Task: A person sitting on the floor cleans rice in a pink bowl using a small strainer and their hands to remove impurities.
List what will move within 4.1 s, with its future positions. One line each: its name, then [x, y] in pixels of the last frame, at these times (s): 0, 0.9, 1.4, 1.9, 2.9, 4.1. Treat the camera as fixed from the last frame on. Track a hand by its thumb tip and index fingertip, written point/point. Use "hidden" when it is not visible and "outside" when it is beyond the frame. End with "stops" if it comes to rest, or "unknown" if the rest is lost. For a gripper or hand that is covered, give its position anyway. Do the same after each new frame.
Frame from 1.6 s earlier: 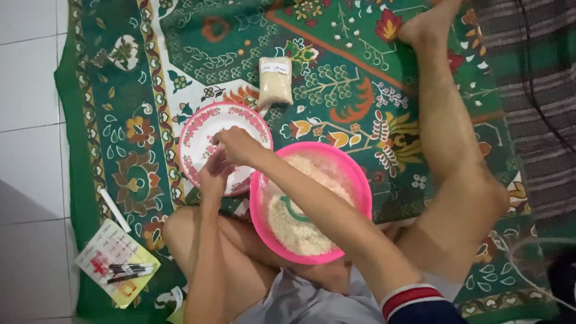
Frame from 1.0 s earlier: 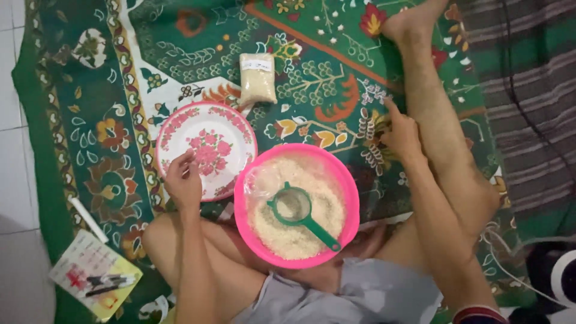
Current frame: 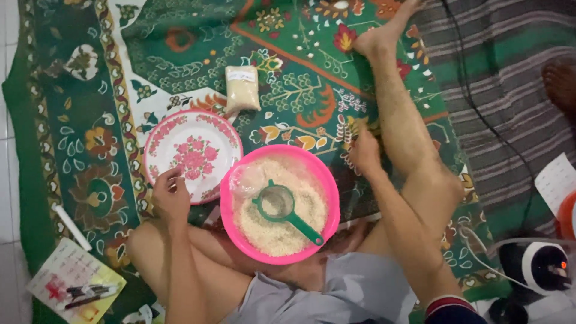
left hand: [179, 180]/[178, 170] [174, 181]/[174, 170] [176, 183]/[176, 172] [193, 183]/[186, 172] [182, 180]/[181, 170] [181, 181]/[181, 171]
right hand: [352, 145]/[358, 121] [342, 110]/[343, 92] [339, 112]/[333, 85] [215, 167]/[189, 163] [277, 124]/[259, 107] [264, 121]/[263, 83]

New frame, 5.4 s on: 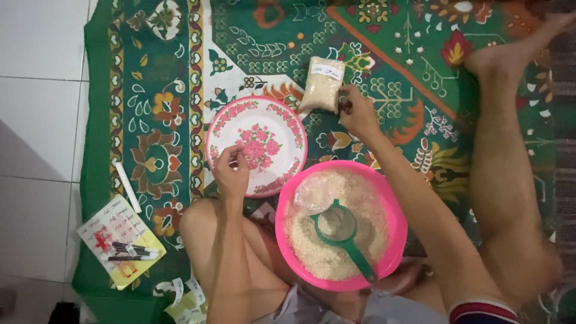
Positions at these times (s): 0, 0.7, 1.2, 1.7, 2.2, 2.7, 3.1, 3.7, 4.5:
left hand: [240, 156]/[243, 146] [221, 158]/[212, 148] [232, 190]/[237, 184] [261, 205]/[255, 201] [263, 198]/[260, 195] [263, 195]/[261, 193] [261, 195]/[260, 192] stops
right hand: [344, 112]/[341, 90] [374, 109]/[374, 95] [402, 127]/[399, 112] [411, 141]/[421, 118] [303, 127]/[292, 107] [439, 181]/[446, 151] [440, 174]/[442, 151] [437, 179]/[447, 153] [444, 182]/[452, 165]

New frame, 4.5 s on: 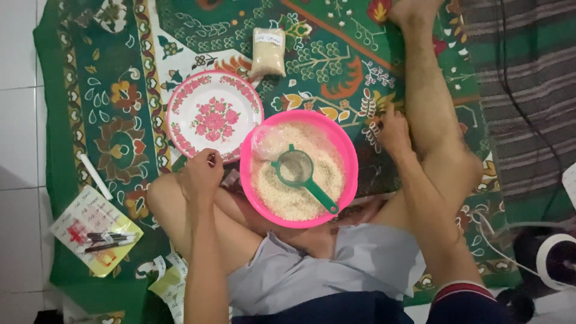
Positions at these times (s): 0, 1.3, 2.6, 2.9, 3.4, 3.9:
small green strainer: [298, 172] [298, 172] [294, 169] [308, 167] [308, 173] [303, 182]
left hand: [215, 157]/[216, 156] [213, 159]/[215, 157] [215, 175]/[214, 168] [272, 244]/[262, 241] [261, 221]/[256, 220] [315, 203]/[304, 174]
right hand: [383, 123]/[387, 106] [252, 106]/[230, 72] [305, 187]/[305, 157] [325, 187]/[324, 156] [322, 195]/[326, 153] [322, 200]/[329, 154]

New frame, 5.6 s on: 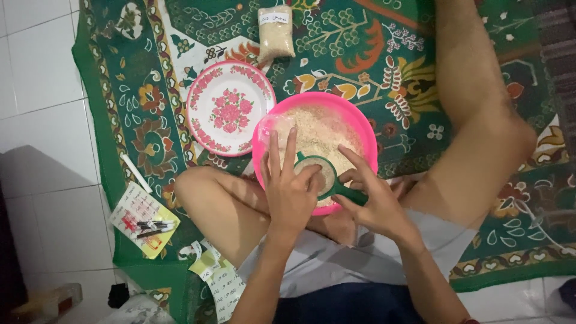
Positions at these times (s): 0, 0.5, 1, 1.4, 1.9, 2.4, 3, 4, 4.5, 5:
small green strainer: [317, 177] [315, 177] [316, 177] [316, 179] [324, 171] [337, 159] [359, 126] [381, 128] [387, 139] [362, 139]
small clear plastic cup: hidden hidden hidden hidden hidden hidden hidden [336, 129] [335, 130] [334, 158]
left hand: [318, 169]/[321, 169] [318, 172]/[317, 171] [317, 174]/[315, 171] [310, 169]/[309, 173] [218, 135]/[215, 137] [233, 123]/[228, 125] [252, 167]/[248, 162] [336, 142]/[342, 119] [326, 144]/[332, 122] [332, 160]/[341, 127]
right hand: [337, 198]/[340, 145] [335, 198]/[342, 142] [334, 197]/[343, 143] [335, 197]/[344, 142] [341, 194]/[357, 136] [355, 184]/[373, 134] [370, 154]/[391, 115] [388, 160]/[417, 129] [396, 173]/[428, 138] [378, 171]/[401, 137]

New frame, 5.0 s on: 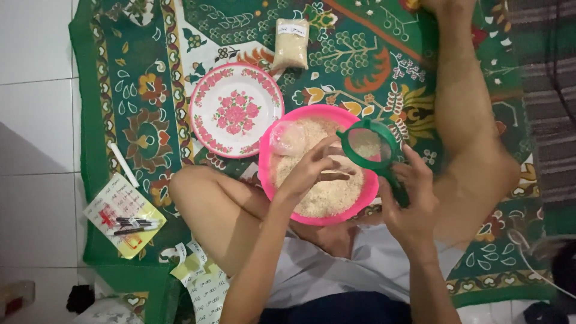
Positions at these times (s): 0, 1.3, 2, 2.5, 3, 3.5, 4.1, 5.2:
small green strainer: [371, 147] [374, 150] [409, 160] [379, 179] [338, 162] [309, 164] [307, 171] [320, 168]
small clear plastic cup: [337, 166] [341, 157] [339, 135] stops
left hand: [336, 167]/[345, 137] [354, 175]/[347, 137] [349, 145]/[333, 129] [312, 188]/[303, 175] [307, 182]/[297, 165] [306, 180]/[297, 177] [303, 179]/[298, 176] [287, 177]/[293, 163]
right hand: [383, 178]/[409, 146] [388, 181]/[428, 154] [409, 195]/[449, 173] [381, 198]/[408, 173] [352, 178]/[343, 157] [325, 177]/[307, 162] [327, 187]/[314, 167] [330, 193]/[333, 152]

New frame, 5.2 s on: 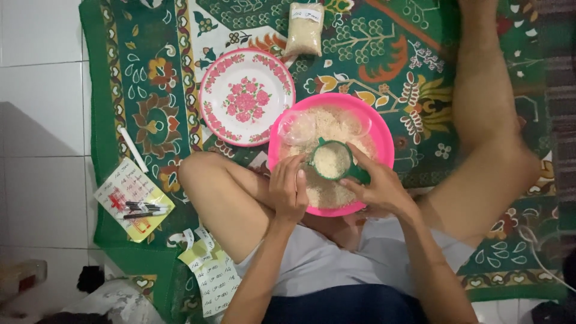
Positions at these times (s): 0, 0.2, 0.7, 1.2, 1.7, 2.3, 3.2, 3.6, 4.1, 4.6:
left hand: [300, 170]/[306, 156] [307, 171]/[309, 156] [308, 175]/[307, 154] [306, 174]/[304, 155] [303, 174]/[306, 156] [299, 176]/[306, 160] [301, 174]/[313, 174] stops
right hand: [343, 187]/[347, 145] [343, 184]/[349, 144] [341, 187]/[346, 148] [340, 188]/[347, 149] [344, 193]/[352, 153] [346, 195]/[353, 154] [347, 194]/[357, 154] [341, 197]/[350, 156] stops

